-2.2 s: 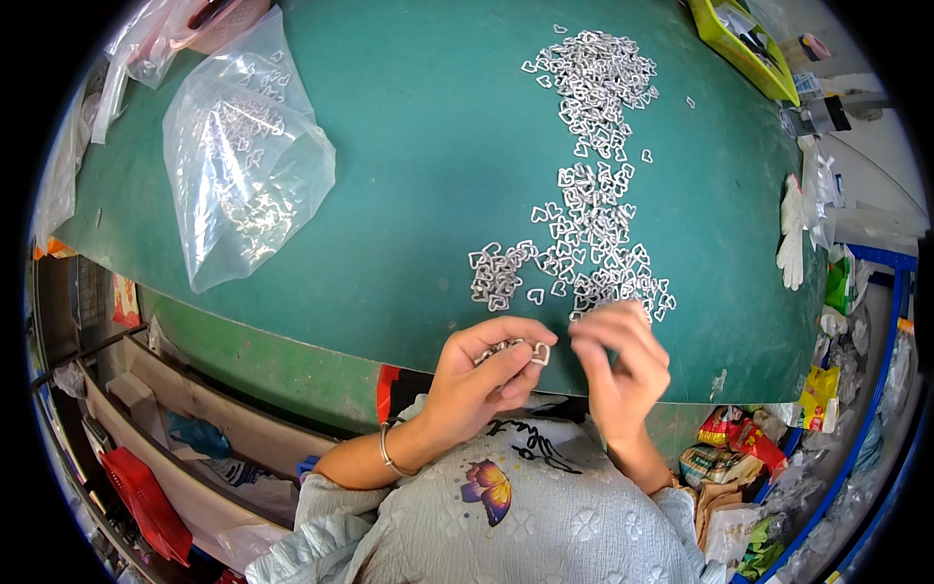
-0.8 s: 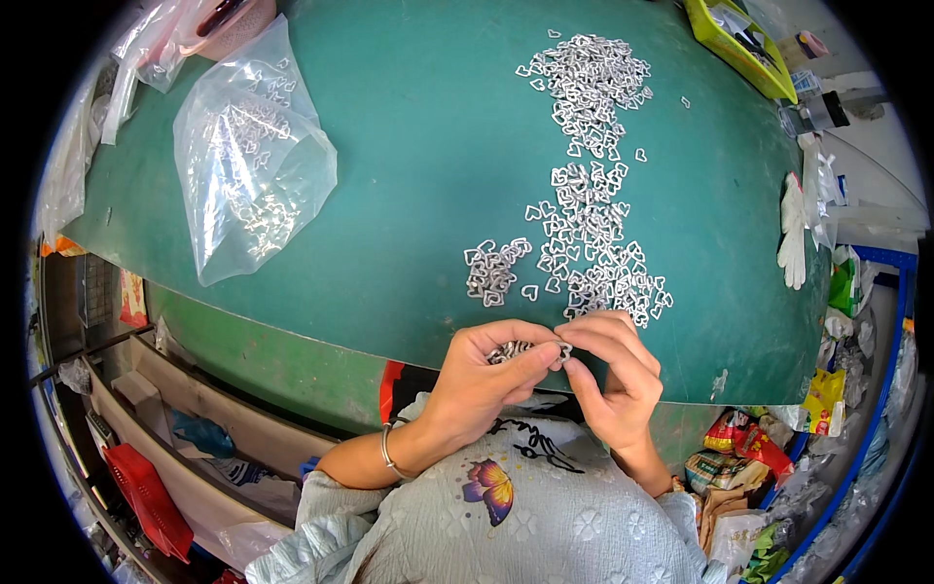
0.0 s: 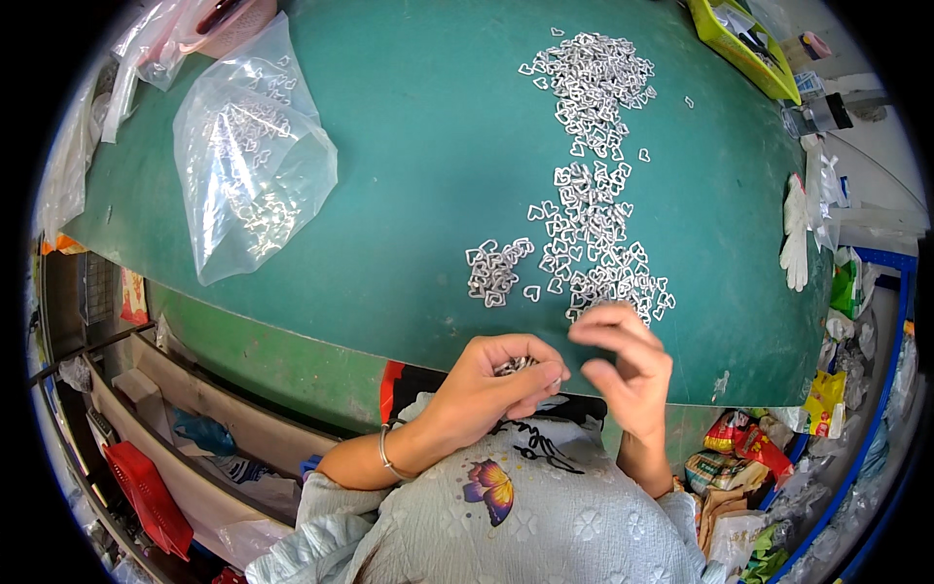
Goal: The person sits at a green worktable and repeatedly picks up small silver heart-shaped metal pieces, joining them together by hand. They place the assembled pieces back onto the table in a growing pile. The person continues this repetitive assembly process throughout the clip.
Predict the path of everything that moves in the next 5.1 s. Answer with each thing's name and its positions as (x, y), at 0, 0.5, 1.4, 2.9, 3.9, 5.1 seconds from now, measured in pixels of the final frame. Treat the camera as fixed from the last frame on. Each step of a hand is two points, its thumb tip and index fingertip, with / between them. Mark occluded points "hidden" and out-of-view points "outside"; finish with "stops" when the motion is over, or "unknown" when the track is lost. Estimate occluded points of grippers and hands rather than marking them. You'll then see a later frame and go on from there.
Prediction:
silver metal heart: hidden (582, 284) (566, 361) (570, 369) hidden hidden
left hand: (552, 365)/(568, 368) (541, 358)/(561, 353) (562, 372)/(564, 351) (554, 377)/(568, 362) (543, 350)/(564, 357) (571, 353)/(577, 345)
right hand: (576, 360)/(577, 331) (590, 299)/(597, 285) (569, 375)/(572, 362) (579, 377)/(587, 370) (609, 307)/(619, 300) (573, 347)/(577, 316)

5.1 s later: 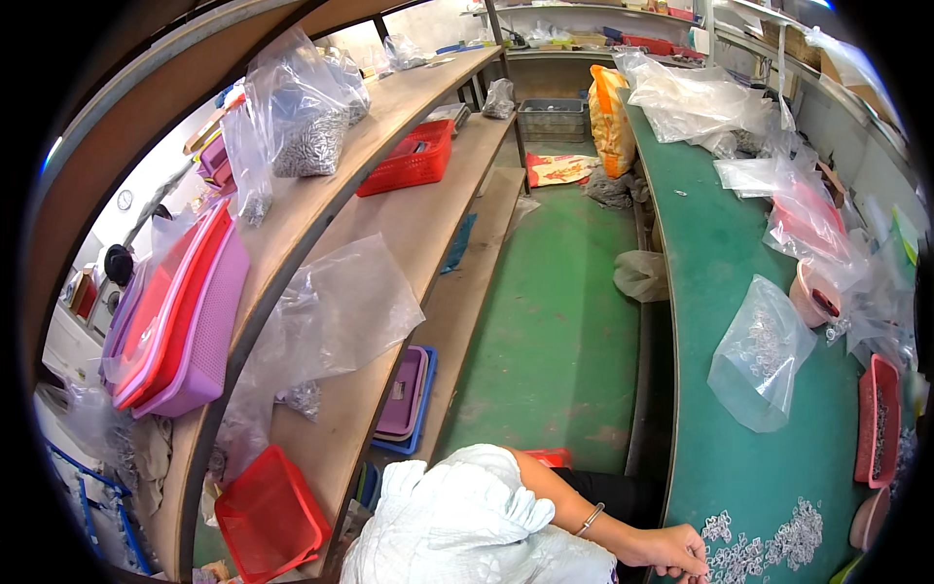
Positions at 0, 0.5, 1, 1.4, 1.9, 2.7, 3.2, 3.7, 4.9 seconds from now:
left hand: (699, 575)/(691, 580) outside outside outside outside (688, 578)/outside (693, 578)/outside outside outside
right hand: (689, 579)/(700, 575) outside outside outside outside outside outside outside outside

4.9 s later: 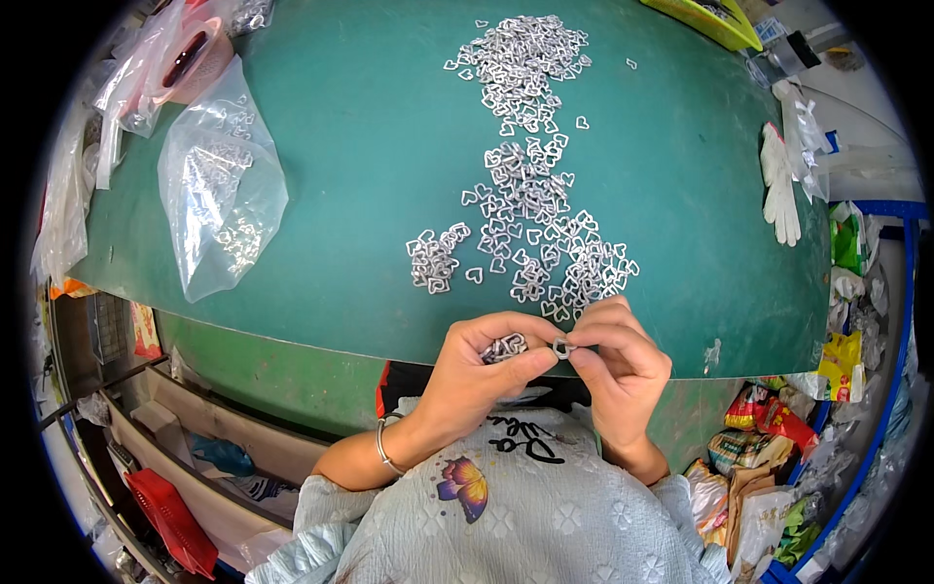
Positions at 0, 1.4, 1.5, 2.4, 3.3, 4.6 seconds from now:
bunch of silver metal hearts: (504, 347) (525, 362) (525, 363) (516, 378) (515, 372) (510, 335)
silver metal heart: (562, 347) (591, 364) (592, 365) (577, 387) (591, 375) hidden
left hand: (548, 355)/(557, 338) (572, 373)/(583, 362) (573, 373)/(583, 363) (567, 388)/(582, 377) (565, 382)/(571, 375) (549, 336)/(554, 332)
right hand: (560, 356)/(569, 336) (591, 367)/(591, 351) (591, 367)/(591, 352) (561, 389)/(571, 398) (574, 381)/(596, 371) (637, 286)/(643, 267)

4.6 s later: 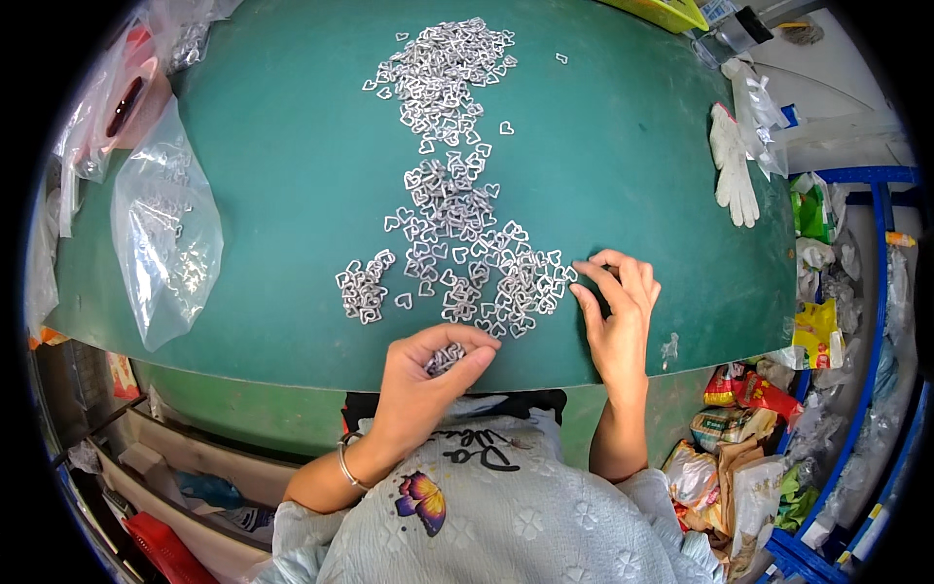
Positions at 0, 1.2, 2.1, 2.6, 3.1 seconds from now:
bunch of silver metal hearts: (445, 358) (460, 373) stops
silver metal heart: (571, 273) (524, 367) (524, 379) (523, 366) (521, 377)
left hand: (484, 355)/(490, 351) (512, 383)/(522, 353) (509, 392)/(517, 365) (493, 375)/(522, 376) (498, 373)/(519, 376)
right hand: (579, 291)/(584, 271) (521, 372)/(516, 371) (502, 397)/(525, 369) (506, 376)/(521, 352) (512, 374)/(519, 356)

